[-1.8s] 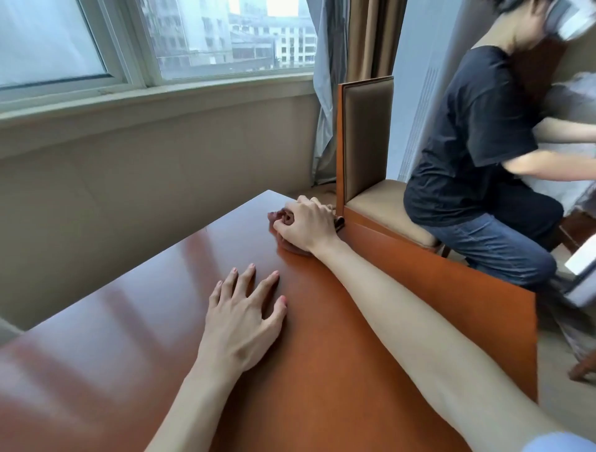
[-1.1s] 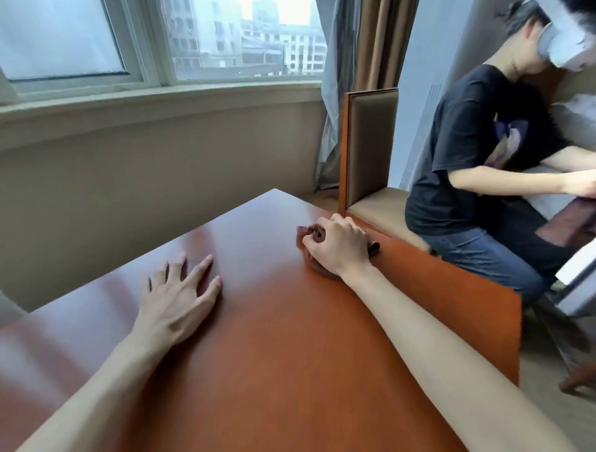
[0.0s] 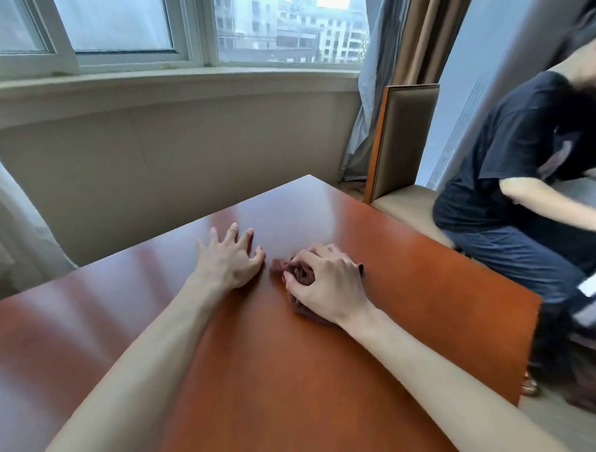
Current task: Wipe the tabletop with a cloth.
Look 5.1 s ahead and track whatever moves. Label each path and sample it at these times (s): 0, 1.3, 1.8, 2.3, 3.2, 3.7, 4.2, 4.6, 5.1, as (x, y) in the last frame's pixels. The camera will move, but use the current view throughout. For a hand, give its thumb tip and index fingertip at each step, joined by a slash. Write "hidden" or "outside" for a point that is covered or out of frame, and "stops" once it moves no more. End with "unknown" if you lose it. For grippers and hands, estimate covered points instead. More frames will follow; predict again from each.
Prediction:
brown cloth: (309, 284) (336, 321) (321, 191) (337, 273) (375, 231) (442, 282) (436, 325) (476, 274) (475, 316)
left hand: (259, 248)/(248, 231) (277, 255)/(265, 233) (275, 251)/(266, 228) (276, 254)/(266, 233) (330, 267)/(319, 241) (331, 270)/(320, 243) (332, 271)/(320, 244) (331, 273)/(320, 247) (354, 314)/(347, 282)
right hand: (287, 276)/(296, 273) (318, 317)/(318, 308) (306, 181)/(314, 186) (319, 265)/(323, 263) (362, 222)/(369, 226) (420, 269)/(426, 268) (419, 314)/(417, 308) (462, 258)/(471, 264) (453, 297)/(463, 302)

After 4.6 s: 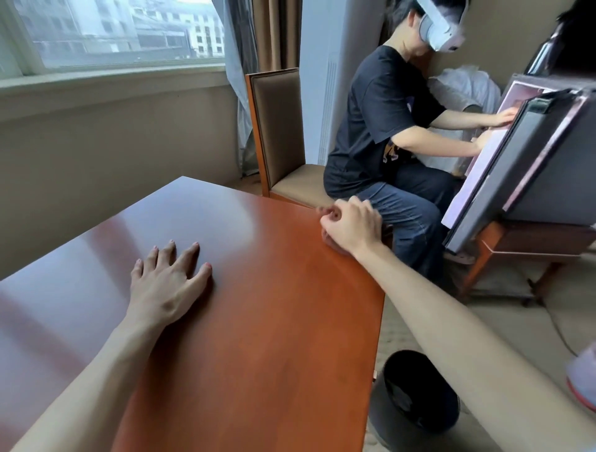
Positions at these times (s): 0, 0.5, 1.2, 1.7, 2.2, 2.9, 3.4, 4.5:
brown cloth: (341, 226) (340, 262) (146, 274) (77, 290) (167, 258) (112, 392) outside outside
left hand: (207, 267)/(197, 245) (232, 299)/(224, 271) (28, 335)/(15, 312) (26, 332)/(7, 305) (20, 334)/(10, 310) (20, 419)/outside outside outside
right hand: (326, 216)/(336, 219) (318, 252)/(330, 254) (120, 279)/(133, 272) (41, 292)/(62, 285) (137, 256)/(155, 253) (61, 416)/(87, 390) outside outside

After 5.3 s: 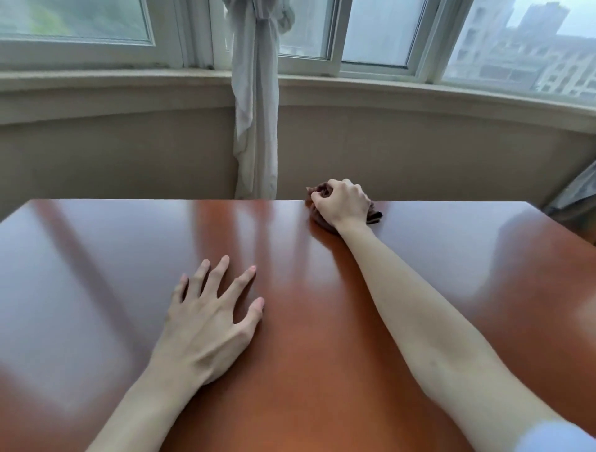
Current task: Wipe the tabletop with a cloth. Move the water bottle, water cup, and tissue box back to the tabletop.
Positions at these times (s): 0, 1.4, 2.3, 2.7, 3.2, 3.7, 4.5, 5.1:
brown cloth: (337, 207) (308, 282) outside outside outside outside outside outside
left hand: (257, 301)/(252, 261) (259, 303)/(250, 268) outside outside outside outside outside outside
right hand: (315, 194)/(324, 198) (284, 271)/(296, 271) outside outside outside outside outside outside

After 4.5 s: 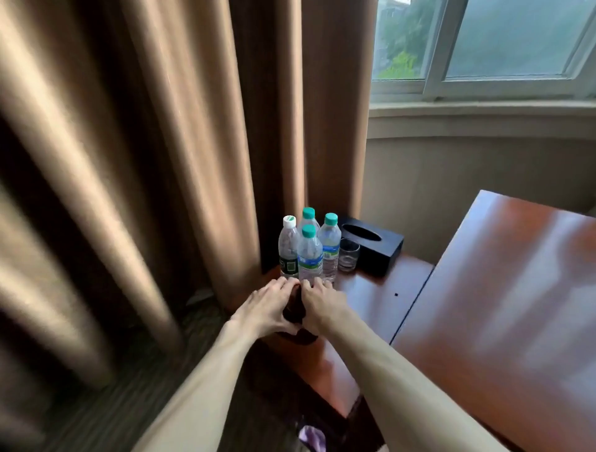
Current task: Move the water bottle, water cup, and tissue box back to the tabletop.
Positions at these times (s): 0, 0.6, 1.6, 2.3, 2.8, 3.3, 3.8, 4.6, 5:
white-capped water bottle with green label: (289, 251) (289, 251) (285, 250) (506, 153) outside outside outside outside outside
teal-capped water bottle with blue label: (310, 257) (310, 257) (312, 258) outside outside outside outside outside outside
left hand: (300, 331)/(299, 283) (292, 329)/(289, 288) (301, 267)/(289, 255) (541, 205)/(495, 166) outside outside/(575, 254) outside/(579, 200) (559, 226)/(557, 209) (354, 262)/(357, 249)
right hand: (301, 322)/(307, 284) (306, 326)/(312, 299) (302, 267)/(316, 259) (569, 184)/(594, 171) outside outside outside outside (395, 259)/(397, 246)

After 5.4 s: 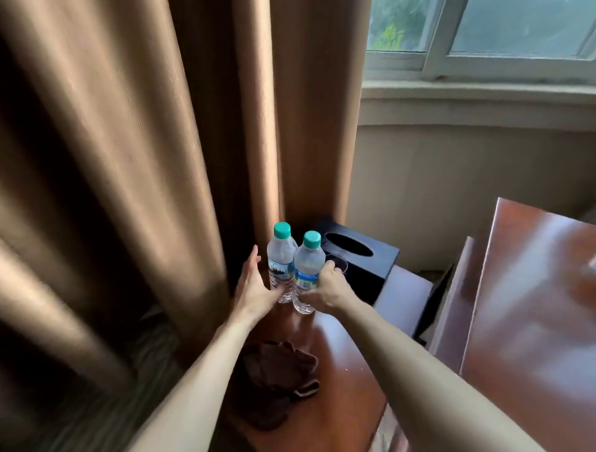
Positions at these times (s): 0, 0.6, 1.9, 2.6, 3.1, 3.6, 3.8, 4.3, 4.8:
teal-capped water bottle with picture label: (282, 263) (286, 249) outside outside outside stops
teal-capped water bottle with blue label: (308, 272) (344, 243) outside outside outside stops
clear drinking glass: (306, 265) (306, 265) (306, 265) (306, 265) (306, 265) (306, 265) (306, 265) (309, 257) (480, 230)
clear drinking glass: (337, 266) (337, 266) (337, 266) (337, 266) (337, 266) (337, 266) (337, 266) (337, 269) (558, 246)
left hand: (293, 285)/(254, 249) (306, 273)/(282, 249) outside outside outside (308, 290)/(293, 264) (308, 276)/(299, 246) (321, 272)/(307, 243) (526, 264)/(475, 190)
right hand: (300, 294)/(326, 272) (335, 254)/(347, 244) outside outside outside (353, 295)/(358, 273) (328, 275)/(341, 255) (333, 262)/(346, 247) (554, 254)/(572, 210)

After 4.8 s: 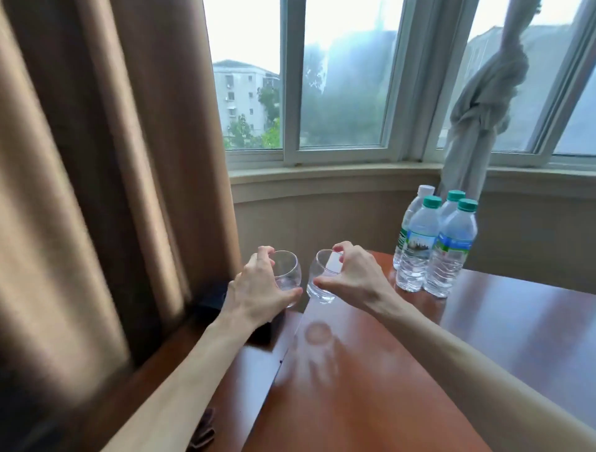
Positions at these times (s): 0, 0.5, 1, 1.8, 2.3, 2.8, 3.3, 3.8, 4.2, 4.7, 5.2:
clear drinking glass: (285, 274) (427, 306) (432, 309) (416, 288) stops
clear drinking glass: (325, 276) (475, 323) (473, 321) (456, 297) (464, 300) stops
black tissue box: (223, 308) (223, 308) (223, 308) (223, 308) (223, 308) (242, 303) (242, 286) (354, 296) outside outside (583, 329)
left hand: (304, 291)/(277, 250) (448, 322)/(414, 278) (454, 331)/(421, 281) (431, 304)/(403, 264) (304, 329)/(305, 315) (235, 318)/(238, 307) (241, 304)/(234, 289) (353, 330)/(360, 279) outside outside (560, 370)/(545, 318)
right hand: (318, 282)/(331, 253) (460, 325)/(477, 292) (457, 335)/(491, 304) (443, 313)/(468, 298) (314, 327)/(319, 304) (244, 316)/(245, 306) (251, 296)/(254, 289) (376, 323)/(357, 280) outside outside outside

